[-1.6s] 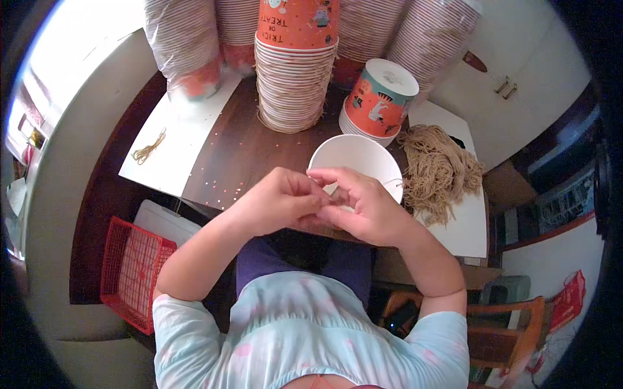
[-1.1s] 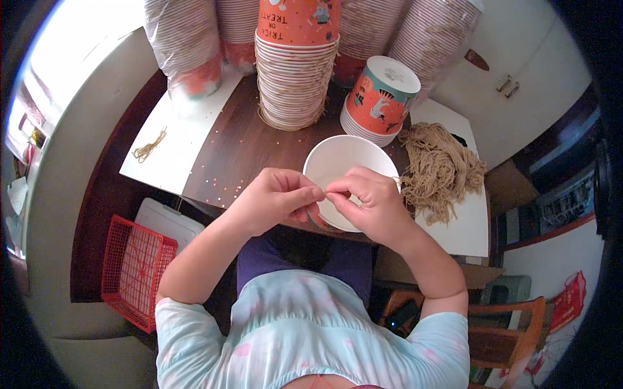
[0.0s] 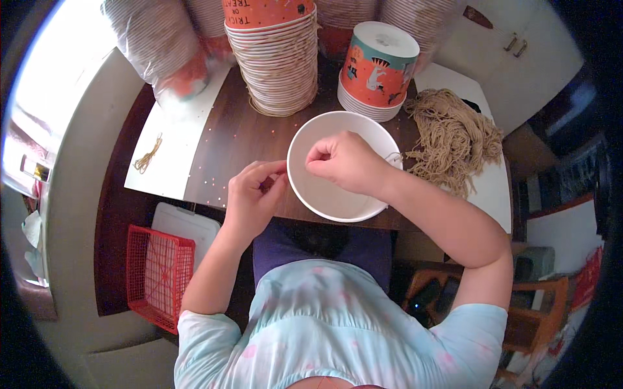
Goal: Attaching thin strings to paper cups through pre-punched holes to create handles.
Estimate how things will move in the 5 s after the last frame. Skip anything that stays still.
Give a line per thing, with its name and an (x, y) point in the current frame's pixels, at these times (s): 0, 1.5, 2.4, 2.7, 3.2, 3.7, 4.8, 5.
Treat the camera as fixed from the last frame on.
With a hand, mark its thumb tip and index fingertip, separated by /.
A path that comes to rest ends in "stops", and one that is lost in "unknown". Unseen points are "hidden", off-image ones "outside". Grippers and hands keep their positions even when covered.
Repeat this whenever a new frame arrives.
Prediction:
orange Halloween paper cup: (343, 171) (342, 172) (330, 159) (326, 159) (337, 158) (341, 156) (349, 156) (349, 157)
thin twine string: (392, 157) (392, 158) (295, 203) (291, 204) (315, 200) (294, 197) (293, 204) (340, 202)
left hand: (284, 178)/(285, 165) (286, 179)/(287, 165) (277, 211)/(279, 212) (283, 215)/(276, 201) (308, 202)/(303, 198) (248, 209)/(245, 202) (270, 200)/(277, 212) (302, 180)/(323, 180)
right hand: (310, 166)/(312, 168) (301, 167)/(302, 168) (360, 214)/(356, 192) (348, 215)/(346, 195) (335, 211)/(330, 196) (337, 202)/(333, 188) (358, 208)/(373, 181) (363, 209)/(370, 192)

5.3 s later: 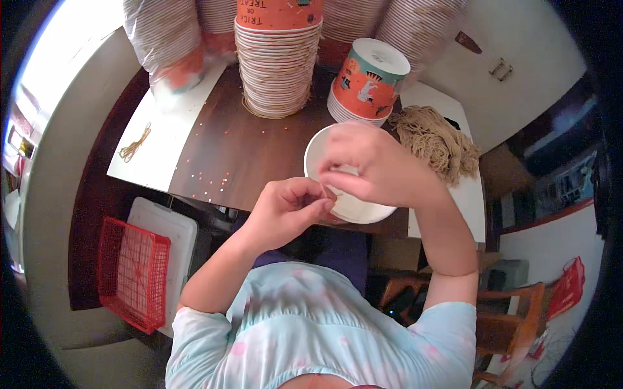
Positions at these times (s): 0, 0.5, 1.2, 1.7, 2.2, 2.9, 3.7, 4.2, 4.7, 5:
orange Halloween paper cup: (350, 177) (350, 172) (319, 152) (284, 150) (296, 149) (299, 148) (297, 138) (324, 144) (325, 149) (318, 145)
thin twine string: (326, 191) (315, 193) (313, 198) (288, 201) (292, 198) (303, 198) (304, 187) (310, 180) (309, 182) (291, 178)
left hand: (328, 203)/(330, 198) (308, 199)/(310, 193) (309, 207)/(308, 200) (284, 205)/(286, 203) (286, 205)/(284, 202) (296, 207)/(298, 198) (298, 188)/(299, 188) (306, 189)/(304, 192) (302, 193)/(302, 197) (273, 186)/(278, 192)
right hand: (330, 185)/(332, 177) (328, 203)/(329, 194) (329, 211)/(331, 202) (304, 208)/(291, 201) (306, 198)/(296, 194) (311, 196)/(302, 191) (314, 195)/(316, 184) (307, 199)/(312, 190) (300, 202)/(307, 192) (296, 204)/(302, 196)

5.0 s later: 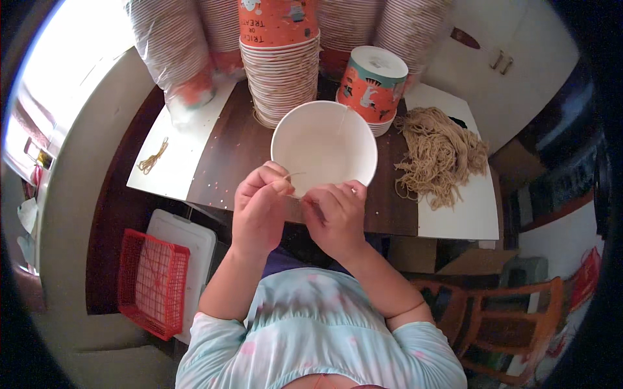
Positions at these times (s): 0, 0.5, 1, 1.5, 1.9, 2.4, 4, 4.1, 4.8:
orange Halloween paper cup: (323, 149) (307, 161) (229, 82) outside (273, 4) (279, 19) stops
orange Halloween paper cup: (372, 85) (372, 85) (372, 85) (372, 85) (372, 85) (370, 74) (321, 149) stops
thin twine string: (294, 177) (271, 204) (285, 192) hidden hidden hidden hidden hidden hidden
thin twine string: hidden hidden hidden hidden hidden hidden (379, 205) (376, 208) (357, 195)
left hand: (280, 186)/(284, 192) (251, 194)/(264, 192) (187, 135)/(189, 80) outside (269, 28)/(248, 9) (370, 127)/(333, 83) (330, 230)/(337, 220) (337, 232)/(341, 223) (285, 211)/(290, 216)
right hand: (306, 205)/(310, 198) (350, 145)/(360, 126) (342, 137)/(335, 40) outside (289, 36)/(307, 1) (371, 79)/(382, 64) (385, 211)/(387, 207) (383, 214)/(386, 210) (423, 184)/(423, 174)

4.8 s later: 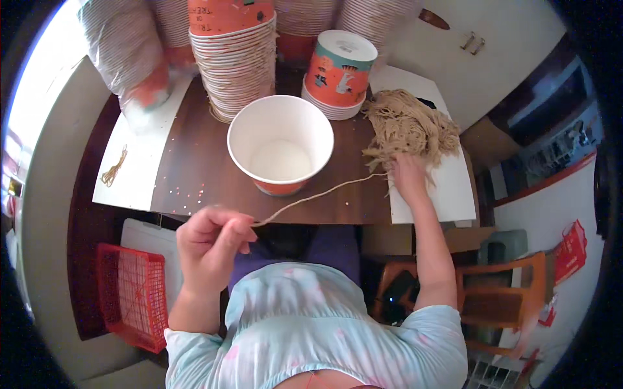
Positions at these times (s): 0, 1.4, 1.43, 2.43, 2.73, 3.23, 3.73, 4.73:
orange Halloween paper cup: (280, 145) (280, 145) (280, 145) (279, 155) (316, 166) (302, 177) (297, 171) (298, 172)
thin twine string: (319, 194) (333, 201) (332, 201) (334, 179) (348, 153) (336, 169) (322, 190) (256, 158)
left hand: (245, 220)/(251, 224) (292, 253)/(291, 253) (292, 256)/(291, 253) (311, 139)/(320, 131) (271, 152)/(274, 139) (254, 149)/(258, 149) (245, 157)/(251, 150) (241, 157)/(249, 154)
right hand: (390, 170)/(390, 160) (305, 252)/(304, 245) (305, 253)/(304, 246) (352, 155)/(355, 154) (344, 153)/(346, 152) (276, 156)/(278, 159) (282, 142)/(283, 141) (258, 156)/(260, 159)

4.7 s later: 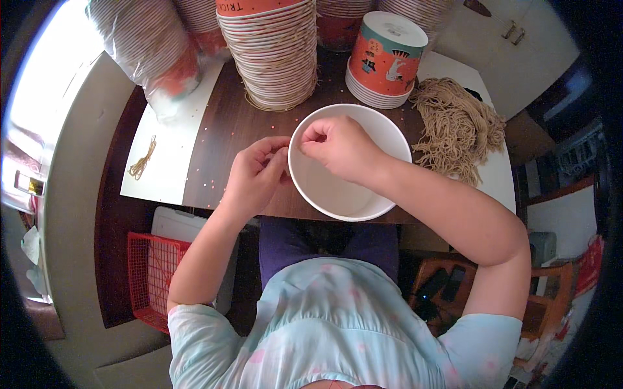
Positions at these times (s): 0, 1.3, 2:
orange Halloween paper cup: (349, 165) (318, 131) (303, 143)
thin twine string: (302, 149) (284, 167) (311, 221)
left hand: (286, 148)/(294, 144) (276, 175)/(282, 174) (294, 205)/(293, 187)
right hand: (304, 147)/(307, 151) (334, 183)/(342, 170) (319, 194)/(313, 179)

